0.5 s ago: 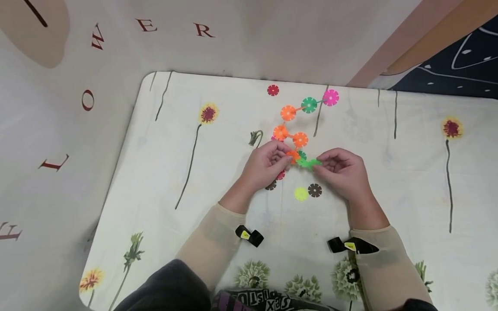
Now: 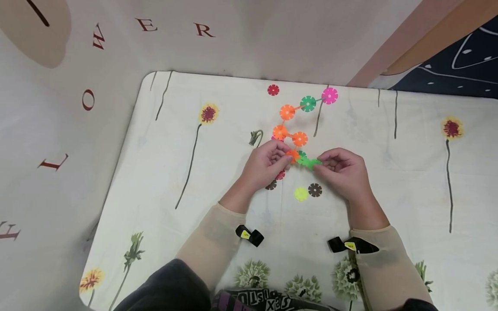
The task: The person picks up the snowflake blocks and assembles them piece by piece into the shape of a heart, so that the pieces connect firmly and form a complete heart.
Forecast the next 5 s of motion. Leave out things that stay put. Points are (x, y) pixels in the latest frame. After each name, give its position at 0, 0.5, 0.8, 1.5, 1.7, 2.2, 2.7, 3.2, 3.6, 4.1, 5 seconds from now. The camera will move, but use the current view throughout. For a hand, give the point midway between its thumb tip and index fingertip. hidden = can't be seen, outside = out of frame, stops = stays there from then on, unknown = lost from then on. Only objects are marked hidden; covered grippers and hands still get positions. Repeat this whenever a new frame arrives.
light green snowflake block: (313, 162) (313, 162) (310, 162) (314, 160) (314, 161) (315, 159) (314, 161) (313, 162) (312, 160) (302, 164) (292, 158)
left hand: (285, 157) (286, 157) (285, 157) (285, 156) (285, 156) (285, 156) (286, 157) (288, 161) (289, 155) (291, 157) (278, 145)
right hand: (312, 164) (313, 163) (309, 166) (308, 161) (309, 163) (311, 161) (310, 162) (308, 164) (309, 164) (296, 170) (291, 187)

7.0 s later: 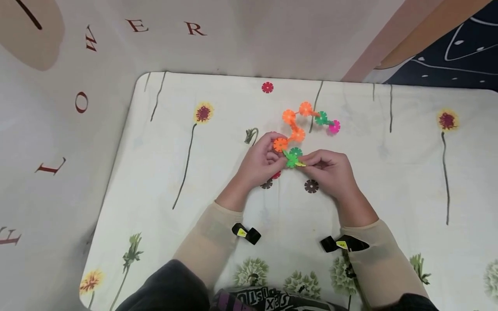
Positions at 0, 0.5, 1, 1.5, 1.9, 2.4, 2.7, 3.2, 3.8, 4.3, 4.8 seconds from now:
multicolored snowflake block chain: (298, 135) (297, 135) (298, 135) (295, 132) (288, 126) (290, 129) (290, 128) (289, 127) (291, 129) (296, 131) (285, 125)
light green snowflake block: (292, 160) (292, 161) (292, 160) (290, 156) (282, 150) (283, 152) (283, 152) (283, 150) (285, 153) (287, 154) (282, 148)
yellow snowflake block: (300, 164) (300, 164) (299, 164) (299, 161) (291, 155) (292, 157) (292, 157) (292, 155) (293, 158) (294, 159) (290, 150)
teal green snowflake block: (296, 152) (296, 152) (296, 152) (296, 152) (296, 152) (295, 165) (299, 162) (302, 156) (301, 160) (300, 162) (299, 153)
left hand: (279, 149) (278, 150) (278, 149) (277, 142) (268, 134) (270, 137) (270, 136) (269, 136) (272, 137) (276, 140) (268, 133)
right hand: (295, 166) (294, 166) (294, 166) (292, 164) (286, 159) (287, 167) (291, 164) (297, 160) (298, 160) (297, 159) (294, 162)

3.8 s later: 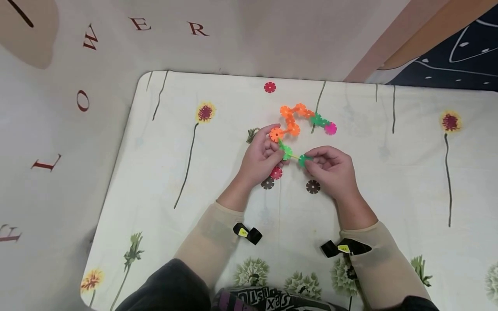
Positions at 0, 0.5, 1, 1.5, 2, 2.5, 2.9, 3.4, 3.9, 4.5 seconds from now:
multicolored snowflake block chain: (293, 130) (299, 132) (288, 126) (284, 123) stops
light green snowflake block: (287, 153) (290, 154) (285, 148) (282, 144) stops
yellow snowflake block: (295, 158) (296, 159) (292, 151) (289, 146) stops
teal green snowflake block: (303, 161) (303, 163) (302, 153) (299, 149) (299, 150) (299, 148) (297, 150) stops
red snowflake block: (276, 173) (276, 173) (276, 173) (275, 174) (281, 168) (294, 162) (309, 156) stops
left hand: (274, 137) (279, 140) (271, 133) (266, 130) stops
right hand: (301, 160) (300, 160) (297, 162) (266, 182) (270, 179) (293, 165) (308, 158) stops

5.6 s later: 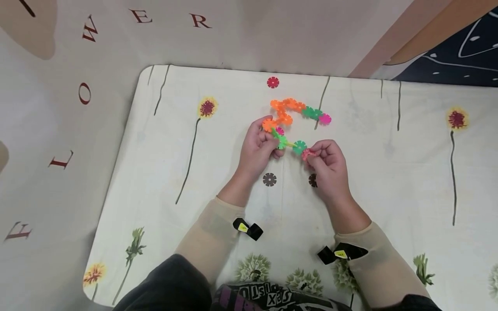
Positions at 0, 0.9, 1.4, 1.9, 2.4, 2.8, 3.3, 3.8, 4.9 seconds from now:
multicolored snowflake block chain: (286, 119) (283, 119) (283, 118) (288, 122) (289, 124) (290, 120) (299, 119) (295, 117) (294, 119)
light green snowflake block: (282, 143) (280, 142) (278, 140) (278, 141) (277, 142) (279, 138) (278, 129) hidden (271, 127)
yellow snowflake block: (290, 144) (288, 143) (286, 142) (285, 145) (284, 146) (284, 143) (282, 138) (277, 131) hidden
teal green snowflake block: (300, 148) (297, 146) (294, 147) (294, 149) (293, 150) (293, 148) (288, 147) (281, 137) (278, 142)
red snowflake block: (307, 155) (311, 148) (305, 151) (302, 154) (303, 155) (301, 153) (293, 154) (288, 144) (286, 147)
brown snowflake block: (313, 181) (313, 181) (313, 181) (313, 181) (313, 181) (313, 181) (313, 181) (313, 181) (298, 163)
left hand: (267, 127) (265, 127) (267, 128) (267, 141) (268, 140) (270, 129) (278, 134) (279, 132) (278, 144)
right hand: (306, 154) (308, 147) (298, 154) (296, 156) (296, 158) (295, 156) (291, 159) (300, 181) (291, 163)

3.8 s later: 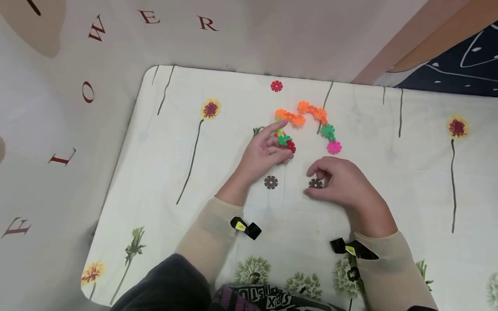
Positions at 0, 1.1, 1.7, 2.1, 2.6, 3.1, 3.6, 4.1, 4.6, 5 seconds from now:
multicolored snowflake block chain: (298, 121) (297, 123) (295, 122) (294, 120) (292, 120) (289, 117) stops
light green snowflake block: hidden (274, 130) (272, 127) (271, 125) (269, 126) (266, 119) stops
teal green snowflake block: (284, 140) (280, 145) (281, 140) (281, 137) (282, 138) (275, 132) stops
red snowflake block: (290, 148) (288, 150) (288, 148) (287, 147) (287, 149) (278, 140) (277, 138) (277, 138) (280, 141) (280, 141)
brown snowflake block: (315, 184) (300, 167) (293, 155) (292, 154) (292, 152) (283, 149) (281, 145) (281, 146) (285, 148) (287, 150)
brown snowflake block: (271, 182) (271, 182) (271, 182) (271, 182) (271, 182) (271, 182) (271, 182) (275, 178) (292, 156) (293, 158)
left hand: (281, 135) (281, 147) (280, 146) (277, 145) (278, 148) (272, 136) (269, 133) (270, 134) (273, 138) (274, 140)
right hand: (302, 184) (292, 166) (289, 152) (287, 154) (286, 155) (281, 156) (265, 180) (269, 180) (286, 160) (287, 160)

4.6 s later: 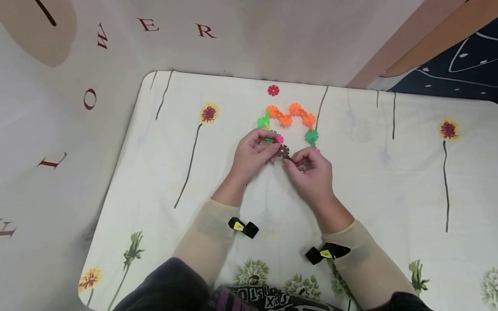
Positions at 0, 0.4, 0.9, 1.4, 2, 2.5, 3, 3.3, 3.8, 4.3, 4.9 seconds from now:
red snowflake block: (277, 144) (278, 144) (279, 145) (268, 136) stops
brown snowflake block: (282, 151) (284, 153) (285, 154) (273, 144) (274, 146) (275, 146) (275, 145) (276, 145) (278, 145) (276, 143) (274, 144)
brown snowflake block: (289, 159) (290, 161) (290, 161) (278, 152) stops
pink snowflake block: (279, 138) (279, 138) (279, 138) (279, 138) (275, 144) (272, 153) (292, 154) (305, 155) (300, 154) (290, 160) (289, 160)
left hand: (271, 141) (272, 143) (273, 145) (262, 133) (262, 135) (261, 133) (263, 135) (264, 136) stops
right hand: (284, 163) (285, 163) (283, 162) (265, 169) (261, 166) (262, 166) (271, 170) (301, 155) (298, 150) (280, 158) (278, 158)

